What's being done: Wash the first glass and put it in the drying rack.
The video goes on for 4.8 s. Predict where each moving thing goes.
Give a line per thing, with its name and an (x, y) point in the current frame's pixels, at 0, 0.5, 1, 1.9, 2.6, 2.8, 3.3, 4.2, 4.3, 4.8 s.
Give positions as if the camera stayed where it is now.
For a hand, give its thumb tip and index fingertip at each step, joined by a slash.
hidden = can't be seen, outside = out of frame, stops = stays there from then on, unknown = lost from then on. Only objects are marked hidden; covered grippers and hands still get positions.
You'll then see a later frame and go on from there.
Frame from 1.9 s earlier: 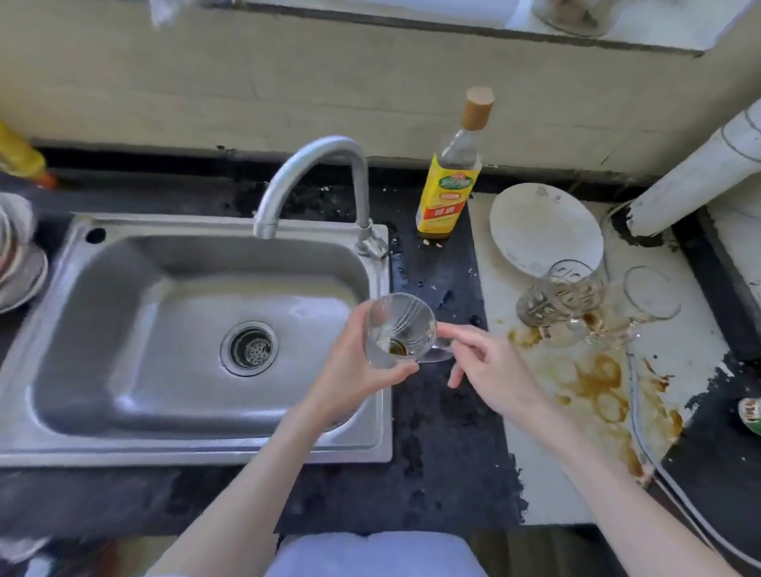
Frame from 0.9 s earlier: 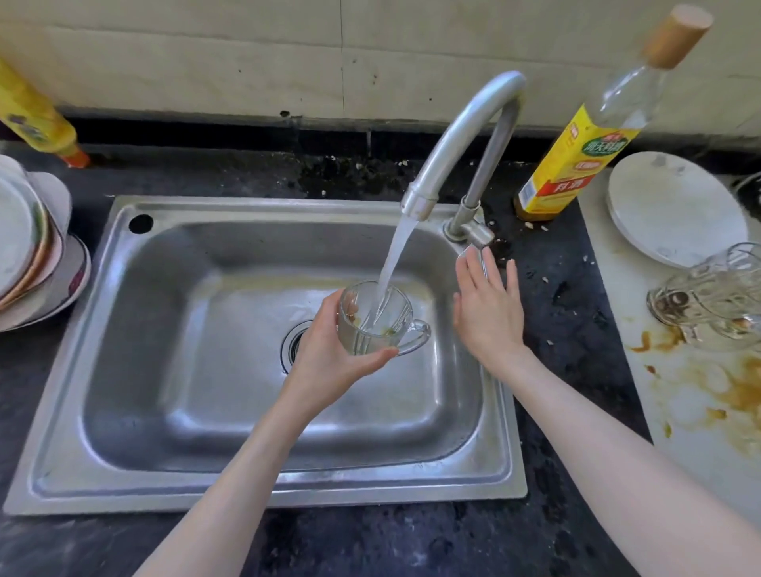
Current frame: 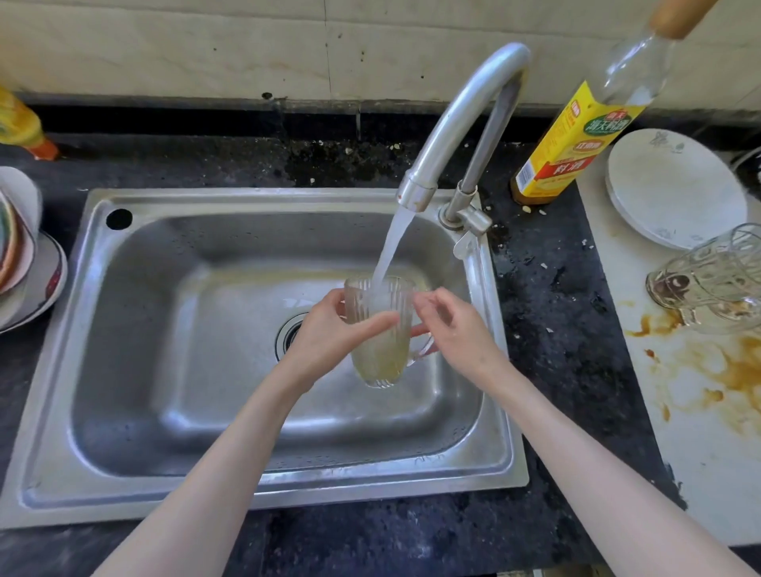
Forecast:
ribbed glass mug: (380, 333) (382, 298) (385, 311) (383, 293) (400, 305) (389, 327) (389, 328) (391, 332) (391, 333) (380, 308)
left hand: (402, 316)/(373, 297) (355, 300)/(376, 307) (374, 289)/(375, 283) (365, 287)/(339, 250) (392, 295)/(368, 249) (371, 273)/(356, 249) (351, 285)/(376, 294) (377, 310)/(367, 329) (352, 290)/(366, 312) (368, 331)/(363, 333)
right hand: (411, 297)/(408, 309) (419, 275)/(415, 299) (415, 288)/(399, 312) (413, 273)/(371, 275) (415, 266)/(361, 276) (409, 277)/(347, 292) (420, 288)/(368, 302) (421, 280)/(370, 297) (422, 278)/(369, 299) (412, 280)/(372, 301)

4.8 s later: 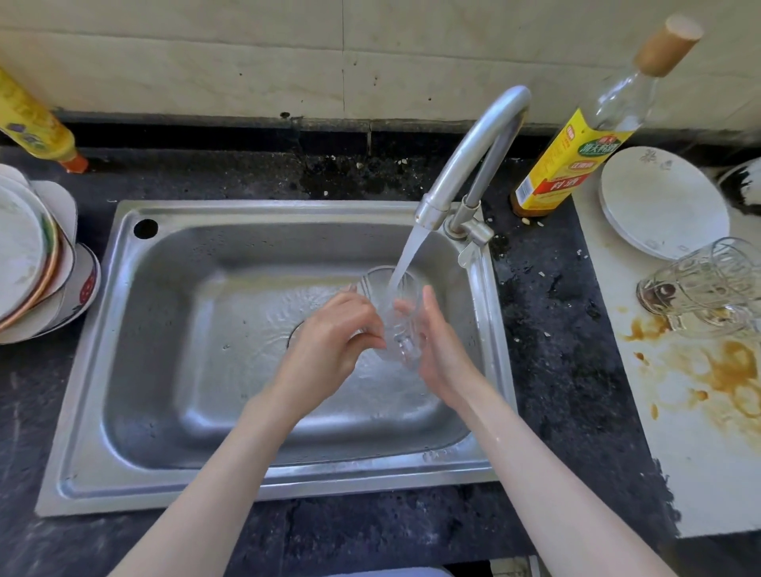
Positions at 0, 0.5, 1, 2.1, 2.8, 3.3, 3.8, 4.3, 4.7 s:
ribbed glass mug: (392, 313) (409, 312) (405, 306) (391, 309) (403, 319) (409, 313) (404, 315) (393, 302) (396, 298)
left hand: (383, 334)/(378, 336) (377, 335)/(383, 343) (376, 348)/(392, 334) (413, 284)/(426, 300) (401, 293)/(418, 298) (401, 270)/(424, 291) (412, 304)/(414, 306) (402, 314)/(409, 309) (405, 332)/(414, 325)
right hand: (422, 288)/(384, 306) (411, 300)/(383, 311) (433, 276)/(410, 287) (429, 281)/(395, 293) (430, 280)/(401, 293) (436, 293)/(406, 292) (431, 287)/(401, 293) (422, 282)/(389, 299) (435, 281)/(394, 291)

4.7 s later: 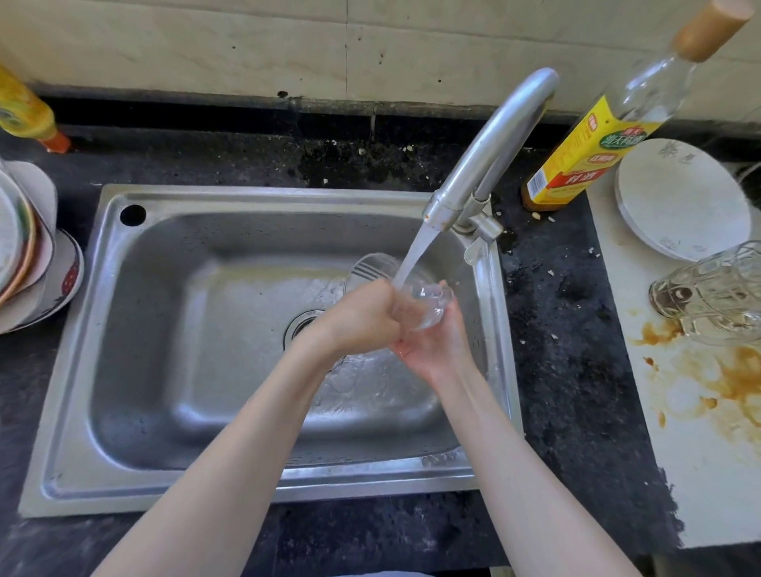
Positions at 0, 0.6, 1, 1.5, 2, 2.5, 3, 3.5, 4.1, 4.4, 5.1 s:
ribbed glass mug: (398, 296) (398, 313) (393, 316) (397, 309) (405, 307) (400, 315) (419, 313) (427, 295) (424, 302) (425, 320) (438, 285)
metal faucet handle: (479, 244) (479, 244) (479, 244) (479, 244) (479, 244) (479, 244) (479, 244) (479, 244) (479, 244) (479, 244) (486, 220)
left hand: (407, 335)/(417, 327) (415, 311)/(422, 305) (409, 330)/(415, 327) (407, 319)/(423, 305) (412, 338)/(426, 336) (440, 305)/(450, 300) (462, 335)/(458, 347) (426, 311)/(396, 279) (399, 324)/(413, 344) (401, 342)/(412, 363) (406, 308)/(425, 321)
right hand: (439, 278)/(396, 288) (427, 280)/(387, 293) (415, 291)/(386, 305) (424, 282)/(387, 296) (423, 301)/(408, 303) (447, 281)/(422, 277) (442, 280)/(410, 303) (423, 280)/(394, 294) (459, 275)/(436, 273) (471, 267)/(452, 266) (531, 204)/(500, 216)

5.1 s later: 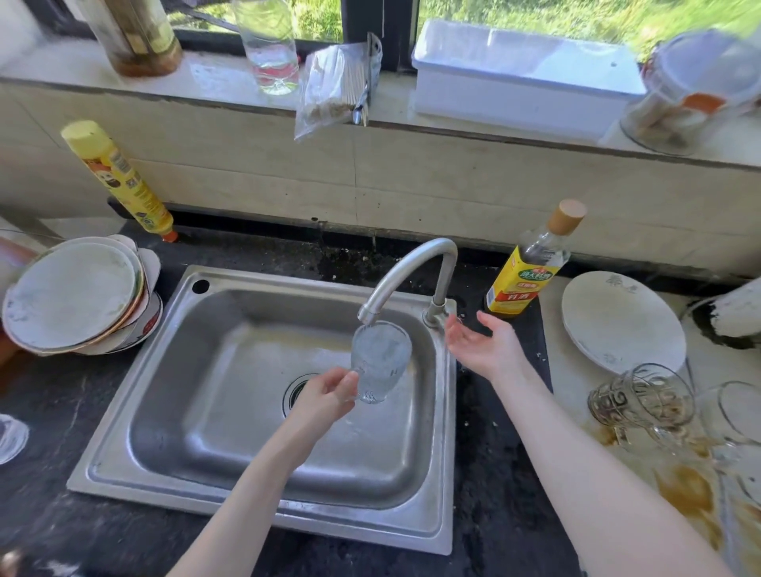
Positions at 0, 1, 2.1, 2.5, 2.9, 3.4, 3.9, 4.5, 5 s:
ribbed glass mug: (379, 360) (374, 374) (329, 401) outside hidden hidden hidden hidden hidden
left hand: (355, 374)/(365, 385) (372, 400)/(363, 376) (345, 442)/(350, 384) outside/(396, 492) outside unknown
right hand: (467, 312)/(446, 317) (399, 344)/(397, 348) (383, 373)/(377, 396) (399, 550)/outside outside unknown

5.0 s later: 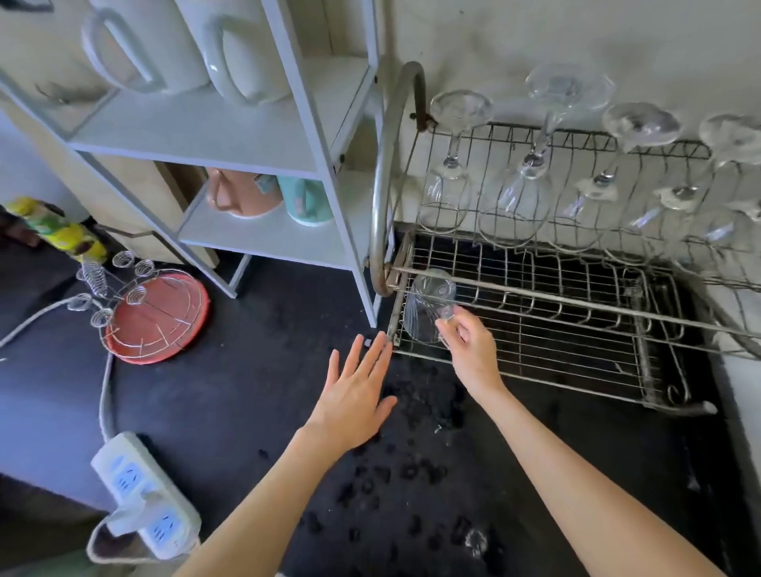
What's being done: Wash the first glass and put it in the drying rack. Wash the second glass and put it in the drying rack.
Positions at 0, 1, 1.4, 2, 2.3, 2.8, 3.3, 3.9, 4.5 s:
ribbed glass mug: (429, 307) (383, 434) hidden hidden hidden hidden hidden hidden hidden
left hand: (394, 389)/(386, 334) outside outside outside outside outside outside outside outside
right hand: (435, 323)/(441, 344) outside/(311, 571) outside outside outside outside outside outside outside

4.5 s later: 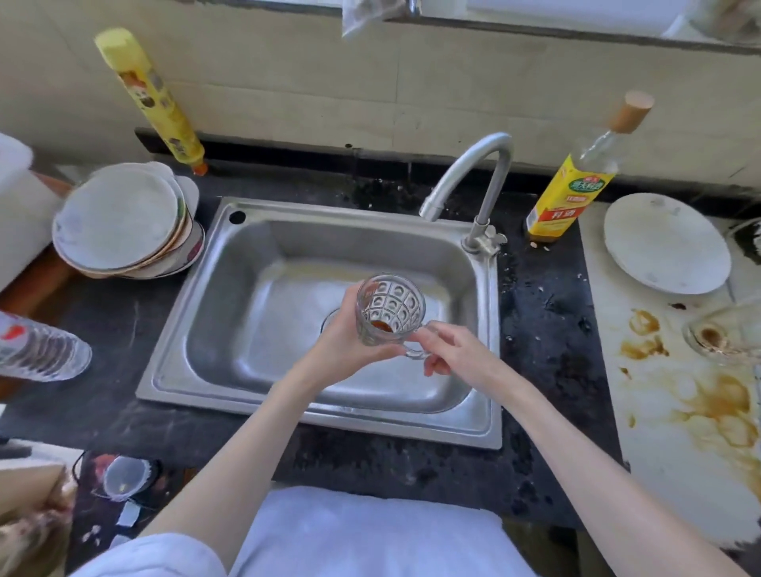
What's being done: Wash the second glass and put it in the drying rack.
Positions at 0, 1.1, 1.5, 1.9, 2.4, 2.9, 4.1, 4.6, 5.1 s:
square-patterned glass mug: (389, 310) (406, 289) (405, 294) (396, 317) (397, 318) (393, 309) (398, 294) stops
left hand: (404, 351)/(381, 287) (417, 313)/(399, 261) (417, 317)/(400, 266) (423, 300)/(404, 293) (384, 282)/(416, 310) (385, 269)/(406, 294) (406, 321)/(396, 272) (405, 326)/(396, 268) (401, 323)/(393, 283)
right hand: (413, 329)/(404, 345) (454, 282)/(474, 249) (460, 287)/(472, 252) (434, 290)/(429, 322) (431, 282)/(420, 298) (431, 275)/(426, 286) (426, 274)/(411, 302) (418, 277)/(413, 310) (422, 266)/(433, 299)

